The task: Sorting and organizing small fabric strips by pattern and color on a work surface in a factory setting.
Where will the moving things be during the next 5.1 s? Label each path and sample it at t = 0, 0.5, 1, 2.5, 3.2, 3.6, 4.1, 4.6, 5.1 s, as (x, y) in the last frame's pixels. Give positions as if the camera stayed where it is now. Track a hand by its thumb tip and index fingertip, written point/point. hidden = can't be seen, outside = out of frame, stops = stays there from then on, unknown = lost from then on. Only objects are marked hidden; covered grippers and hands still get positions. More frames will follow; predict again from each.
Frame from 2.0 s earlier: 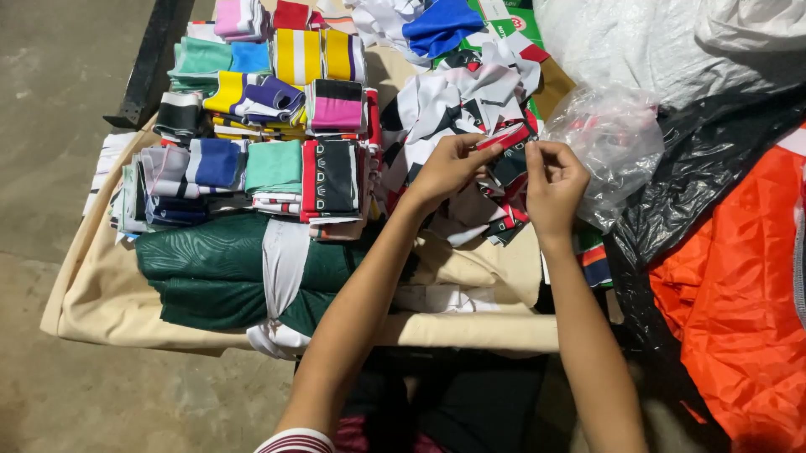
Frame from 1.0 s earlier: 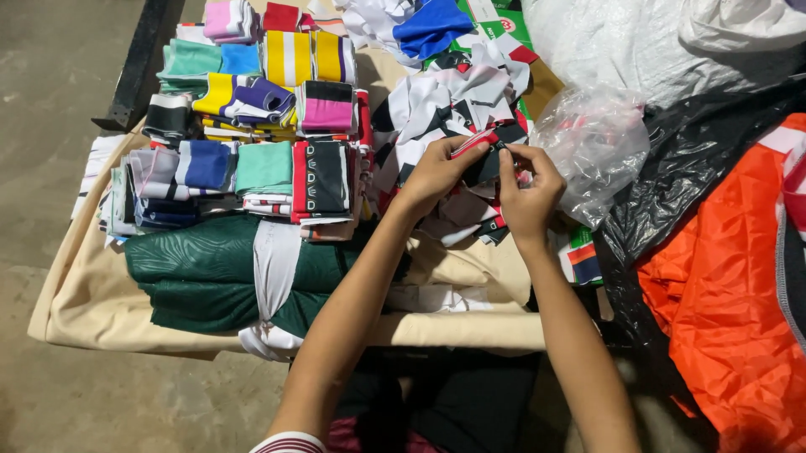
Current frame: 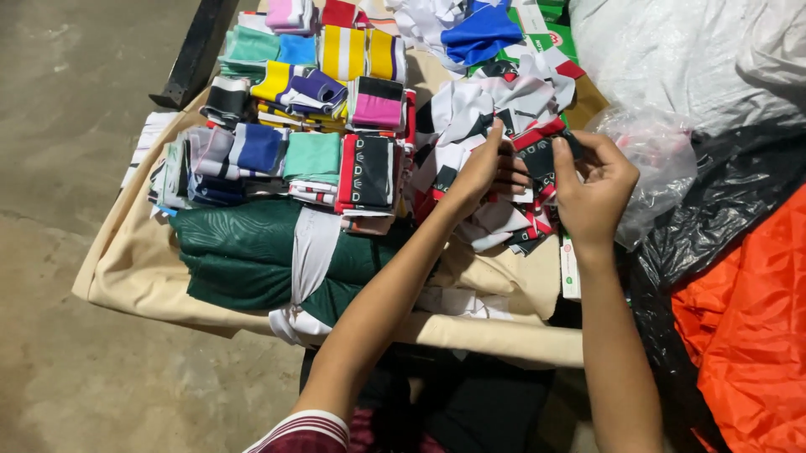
black and red lettered fabric strip: (544, 150) (366, 174) (367, 166) (374, 167) stops
left hand: (498, 120)/(520, 151) (528, 144)/(531, 159) (531, 147)/(533, 164) (502, 156)/(508, 133) (513, 141)/(509, 121) (495, 126)/(491, 124) (491, 123)/(486, 109) (494, 132)/(487, 128) (511, 113)/(503, 102)
right hand: (559, 138)/(562, 135) (364, 162)/(355, 151) (362, 142)/(364, 118) (525, 166)/(530, 146) (512, 181)/(507, 152) (520, 152)/(511, 144) (518, 149)/(522, 140) (491, 170)/(504, 147) (518, 150)/(515, 148)

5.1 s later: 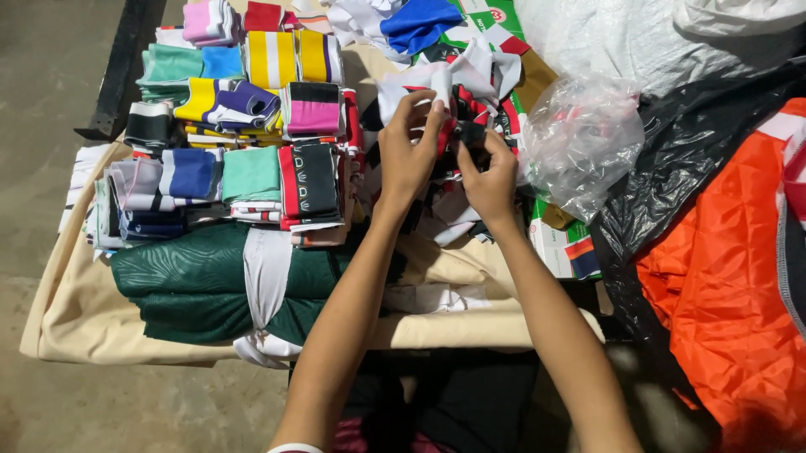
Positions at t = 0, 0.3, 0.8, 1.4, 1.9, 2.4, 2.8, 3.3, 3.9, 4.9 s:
black and red lettered fabric strip: (467, 138) (496, 124) (491, 122) (502, 136) (505, 127) (474, 132) (450, 148) (493, 166) (462, 155) (458, 174)
left hand: (444, 103)/(437, 92) (488, 143)/(475, 128) (468, 132)/(471, 137) (463, 126)/(470, 124) (488, 124)/(501, 203) (465, 110)/(471, 105) (454, 93)/(461, 95) (503, 203)/(497, 215) (446, 106)/(456, 132) (416, 92)/(477, 92)
right hand: (461, 139)/(458, 138) (496, 125)/(488, 128) (507, 123)/(507, 107) (519, 122)/(513, 104) (540, 133)/(527, 121) (530, 150)/(485, 115) (455, 174)/(449, 178) (507, 116)/(493, 115) (482, 141)/(469, 177) (446, 165)/(446, 165)

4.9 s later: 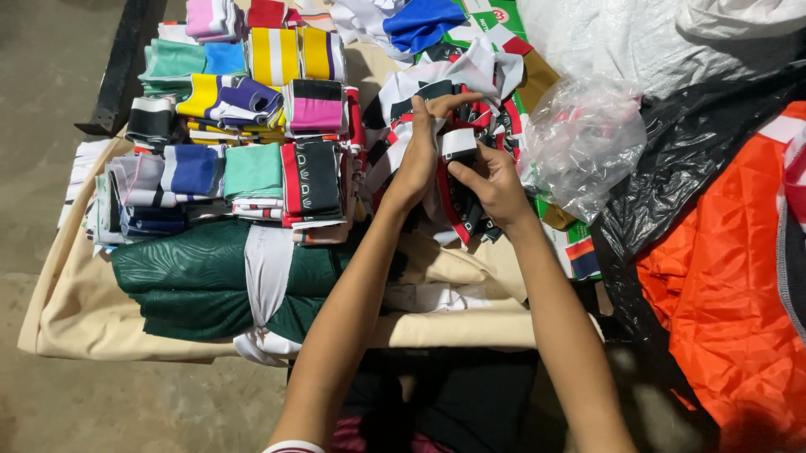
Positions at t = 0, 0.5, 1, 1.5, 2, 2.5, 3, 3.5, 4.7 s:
black and red lettered fabric strip: (460, 172) (460, 170) (476, 166) (480, 163) (482, 167) (483, 169) (480, 172) (480, 174) (463, 150)
left hand: (419, 91)/(479, 91) (428, 103)/(485, 106) (464, 123)/(459, 119) (457, 129)/(462, 105) (468, 139)/(473, 100) (474, 141)/(480, 98) (479, 134)/(480, 93) (477, 132)/(473, 96) (392, 79)/(380, 65)
right hand: (447, 164)/(447, 164) (440, 165)/(445, 156) (472, 134)/(478, 130) (485, 124)/(487, 131) (485, 119)/(490, 126) (486, 122)/(494, 127) (496, 125)/(503, 124) (494, 126)/(502, 120) (512, 210)/(526, 198)

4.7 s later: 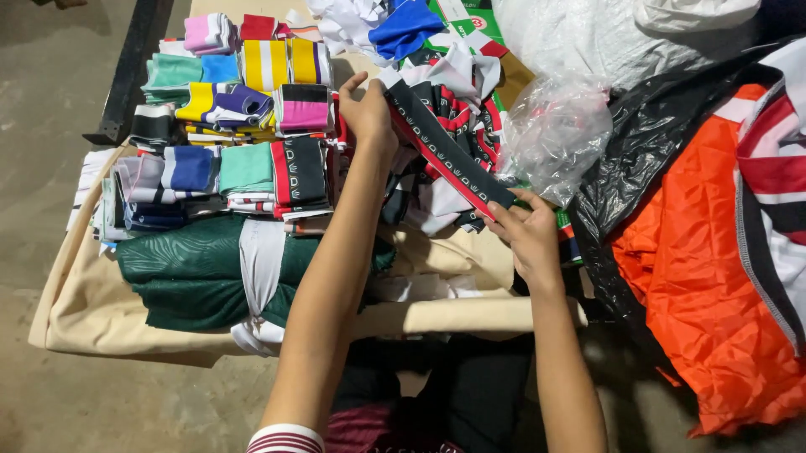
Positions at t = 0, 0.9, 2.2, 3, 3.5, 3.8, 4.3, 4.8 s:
black and red lettered fabric strip: (445, 148) (445, 153) (444, 155) (461, 147) (463, 148) (456, 149) (463, 155) (454, 130)
left hand: (376, 86)/(364, 74) (378, 85)/(377, 76) (404, 101)/(409, 92) (458, 132)/(470, 112) (455, 144)/(456, 83) (440, 129)/(418, 73) (467, 149)/(448, 163) (463, 137)/(430, 161)
right hand: (493, 203)/(507, 192) (500, 201)/(501, 211) (482, 177)/(487, 184) (472, 120)/(466, 122) (472, 119)/(464, 124) (466, 129)/(464, 128) (467, 121)/(465, 121) (464, 92)/(461, 85)

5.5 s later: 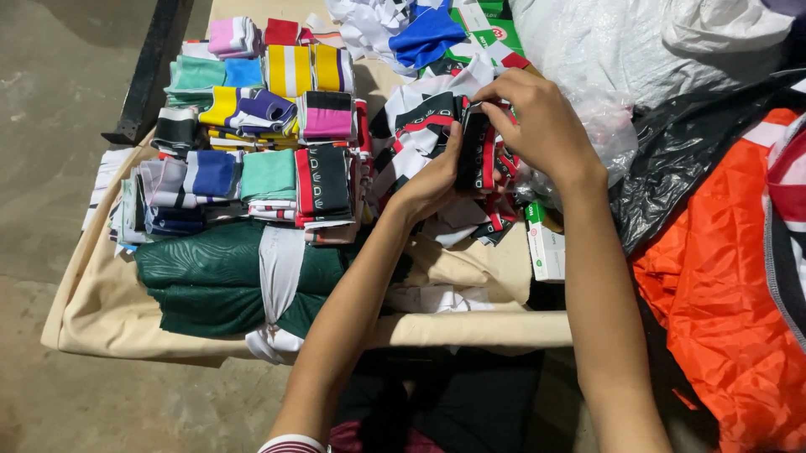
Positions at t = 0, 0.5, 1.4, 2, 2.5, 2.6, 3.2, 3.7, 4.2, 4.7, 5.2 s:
black and red lettered fabric strip: (479, 151) (488, 149) (471, 156) (453, 155) (454, 157) (452, 153) (397, 149) (469, 138) (481, 136) (325, 179) (323, 184)
left hand: (458, 122)/(500, 173) (487, 145)/(457, 172) (446, 112)/(504, 158) (442, 119)/(472, 143) (449, 131)/(466, 148) (447, 124)/(472, 144) (414, 115)/(461, 118) (468, 137)/(467, 128) (444, 127)/(451, 108) (446, 127)/(462, 129) (469, 137)/(479, 142)
right hand: (483, 109)/(478, 98) (497, 100)/(484, 94) (477, 118)/(470, 112) (458, 172)/(453, 169) (469, 172)/(464, 171) (474, 165)/(467, 160) (412, 132)/(404, 121) (483, 140)/(499, 115) (485, 120)/(486, 114) (316, 154)/(313, 139) (300, 236)/(284, 193)

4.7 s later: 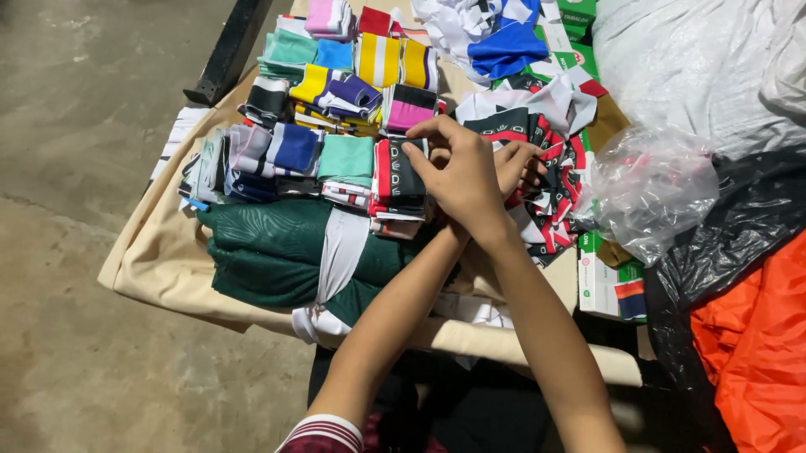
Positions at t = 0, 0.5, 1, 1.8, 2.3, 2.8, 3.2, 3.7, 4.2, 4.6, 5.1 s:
black, red and white lettered fabric strip: hidden hidden hidden (548, 169) (576, 155) (567, 170) (572, 169) (547, 158) (547, 169) (573, 156) (660, 113)
left hand: (528, 141)/(539, 145) (541, 155)/(547, 161) (542, 144)/(550, 150) (534, 159)/(520, 154) (517, 151)/(487, 96) (552, 161)/(561, 148) (563, 167)/(559, 157) (522, 126)/(528, 130) (545, 135)/(554, 141) (554, 144)/(554, 131) (579, 200)/(577, 212)
right hand: (407, 145)/(407, 130) (377, 223)/(370, 177) (375, 245)/(367, 184) (539, 174)/(550, 157) (583, 164)/(575, 161) (598, 177)/(581, 174) (579, 159)/(568, 165) (569, 157)/(585, 136) (560, 173)/(552, 162) (607, 144)/(589, 145) (765, 53)/(756, 32)

